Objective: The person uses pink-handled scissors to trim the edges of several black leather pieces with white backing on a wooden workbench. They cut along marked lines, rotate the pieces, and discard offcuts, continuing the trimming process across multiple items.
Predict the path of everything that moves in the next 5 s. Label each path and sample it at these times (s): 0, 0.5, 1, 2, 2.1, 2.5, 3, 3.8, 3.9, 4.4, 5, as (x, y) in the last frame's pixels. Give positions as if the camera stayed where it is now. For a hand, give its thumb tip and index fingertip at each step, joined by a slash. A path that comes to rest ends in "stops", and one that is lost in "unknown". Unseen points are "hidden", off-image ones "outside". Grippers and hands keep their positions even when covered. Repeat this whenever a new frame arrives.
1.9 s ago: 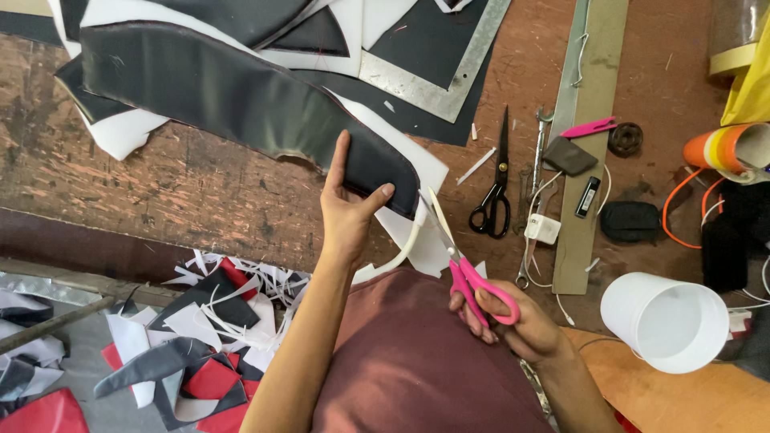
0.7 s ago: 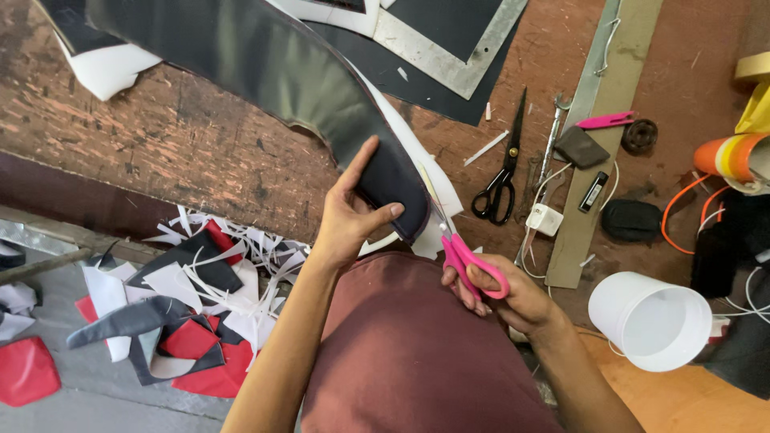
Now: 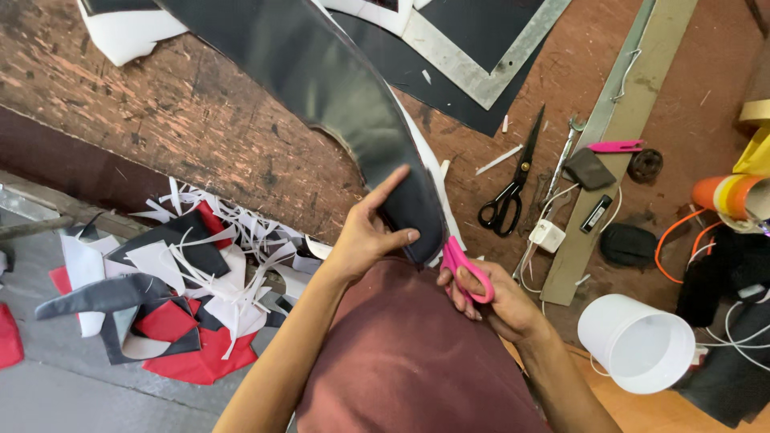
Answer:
pink-handled scissors: (451, 247) (444, 242) (433, 234) (418, 211) (414, 201) (410, 196) (403, 198) (395, 181) (402, 173) (407, 94) (503, 118)
long curved black leather panel with white backing: (331, 90) (334, 98) (333, 112) (333, 122) (336, 123) (333, 129) (321, 124) (325, 128) (327, 131) (330, 130) (305, 138)
long tapered white foam offcut: (427, 162) (424, 157) (415, 161) (402, 170) (394, 171) (384, 174) (391, 172) (365, 132) (383, 118) (413, 19) (459, 117)
curved wedge-shaped white foam offcut: hidden hidden hidden hidden hidden hidden hidden hidden hidden (331, 26) (320, 9)
left hand: (415, 245)/(405, 178) (415, 259)/(410, 190) (409, 271)/(409, 204) (393, 298)/(404, 230) (391, 297)/(401, 230) (390, 306)/(401, 237) (383, 312)/(395, 240) (371, 317)/(386, 248) (367, 315)/(383, 250) (363, 337)/(377, 274) (286, 186)/(243, 156)
right hand: (462, 267)/(444, 283) (451, 261)/(442, 283) (439, 254)/(434, 274) (424, 226)/(418, 246) (420, 217)/(419, 245) (418, 212)/(412, 233) (409, 211)/(408, 230) (397, 201)/(395, 216) (404, 192)/(400, 207) (387, 123)/(393, 122) (487, 144)/(485, 151)

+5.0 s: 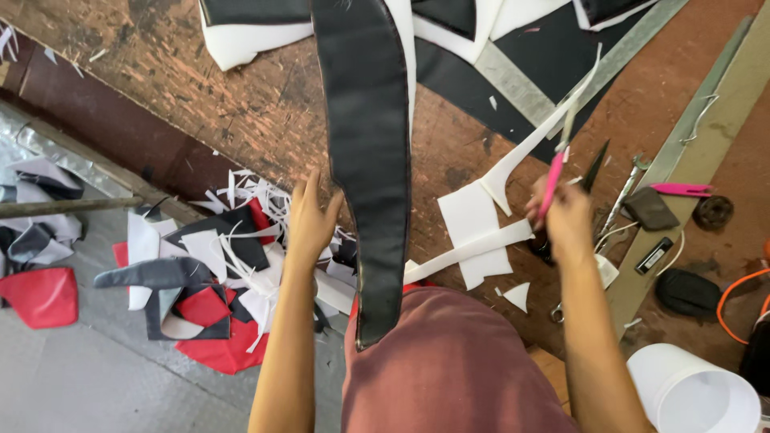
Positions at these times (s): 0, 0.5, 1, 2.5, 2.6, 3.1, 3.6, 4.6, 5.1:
pink-handled scissors: (558, 159) (521, 199) (522, 116) (474, 195) (476, 193) (479, 198) (479, 195) (486, 206) (484, 218)
long curved black leather panel with white backing: (371, 150) (402, 127) outside outside outside outside (305, 18) (323, 68) (355, 80)
long tapered white foam offcut: (527, 147) (584, 166) stops
curved wedge-shaped white foam offcut: (407, 42) outside outside outside outside outside outside outside outside
left hand: (345, 191)/(313, 158) (398, 106)/(382, 45) (325, 93)/outside unknown
right hand: (539, 181)/(535, 187) (512, 232)/(500, 219) (531, 90)/(517, 61) (463, 230)/(440, 193) (460, 229)/(440, 196) (476, 239)/(445, 206) (467, 234)/(444, 211) (487, 256)/(456, 226) (485, 258)/(455, 241)

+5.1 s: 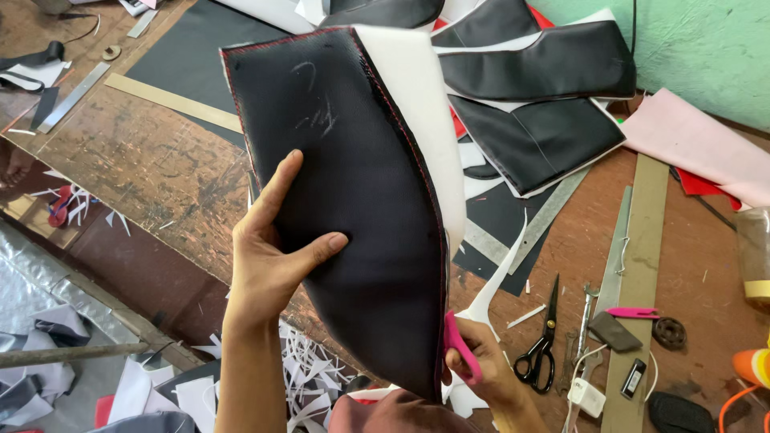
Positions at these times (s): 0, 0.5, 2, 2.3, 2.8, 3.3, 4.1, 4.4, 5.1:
pink-handled scissors: (450, 322) (459, 317) (481, 331) (485, 321) (539, 298) (517, 300) (434, 285) (436, 292) (445, 298)
long curved black leather panel with white backing: (355, 210) (373, 240) (407, 299) (409, 303) (347, 324) outside outside outside hidden
curved wedge-shaped white foam offcut: (427, 120) (451, 161) (495, 252) (499, 266) (471, 291) stops
left hand: (347, 240)/(303, 155) (359, 269)/(328, 179) (380, 326)/(390, 239) (381, 335)/(398, 250) (338, 311)/(335, 257) outside/(410, 413) outside outside outside
right hand: (454, 351)/(432, 350) (474, 355)/(442, 345) (479, 361)/(471, 327) (491, 355)/(457, 349) (540, 320)/(508, 310) (529, 342)/(516, 347) (450, 307)/(435, 322) (449, 315)/(437, 327) (451, 323)/(438, 330)

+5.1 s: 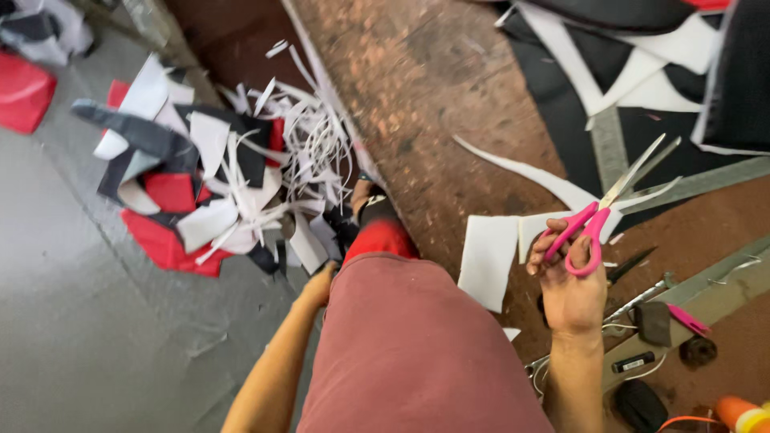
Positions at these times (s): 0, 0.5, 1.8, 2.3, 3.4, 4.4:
pink-handled scissors: (599, 208) (547, 201) (583, 181) (601, 221) (581, 203) (609, 207)
black leather panel marked F3 with white backing: (608, 14) (608, 14) outside outside outside (590, 39)
left hand: (343, 285)/(338, 260) outside (590, 58)/(591, 40) (659, 14)/outside (603, 49)/outside (583, 94)/(583, 28)
right hand: (585, 241)/(555, 229) (521, 227)/(521, 211) (574, 222)/(530, 191) (584, 272)/(545, 218) (559, 241)/(530, 207) (587, 246)/(546, 206)

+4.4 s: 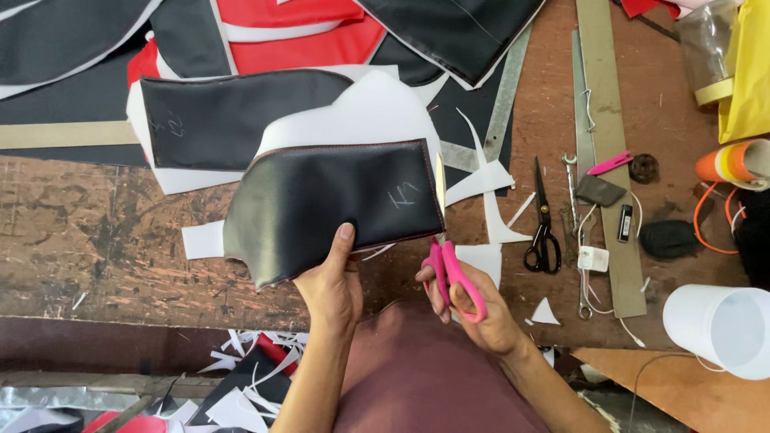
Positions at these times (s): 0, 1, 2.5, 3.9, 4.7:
pink-handled scissors: (443, 247) (462, 258) (434, 300) (426, 288) (417, 314)
black leather panel marked F3 with white backing: (319, 207) (343, 219) (276, 228) (300, 256) (212, 249)
left hand: (350, 233)/(310, 205) (369, 244)/(331, 217) (293, 270)/(266, 223) (326, 299)/(304, 256) (153, 264)/(83, 213)
right hand: (459, 287)/(421, 281) (463, 281)/(434, 274) (463, 340)/(435, 327) (443, 320)/(426, 324) (441, 347)/(418, 334)

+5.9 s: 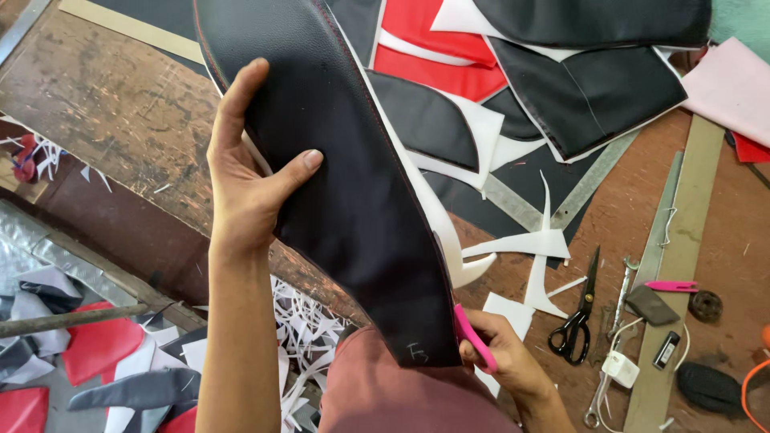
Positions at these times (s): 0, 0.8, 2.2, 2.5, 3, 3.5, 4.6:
pink-handled scissors: (460, 313) (458, 302) (443, 294) (442, 297) (453, 298) (463, 302) (478, 314)
black leather panel marked F3 with white backing: (331, 162) (345, 155) (345, 134) (358, 135) (391, 159) (410, 178) (457, 201)
left hand: (323, 163)/(265, 78) (336, 170)/(267, 55) (353, 148)/(282, 37) (360, 152)/(296, 53) (393, 187)/(351, 96) (413, 206)/(379, 124) (457, 231)/(443, 148)
right hand: (462, 346)/(441, 321) (463, 337)/(440, 321) (443, 333)/(421, 309) (443, 331)/(424, 305) (454, 331)/(434, 316) (463, 339)/(440, 314) (483, 348)/(448, 326)

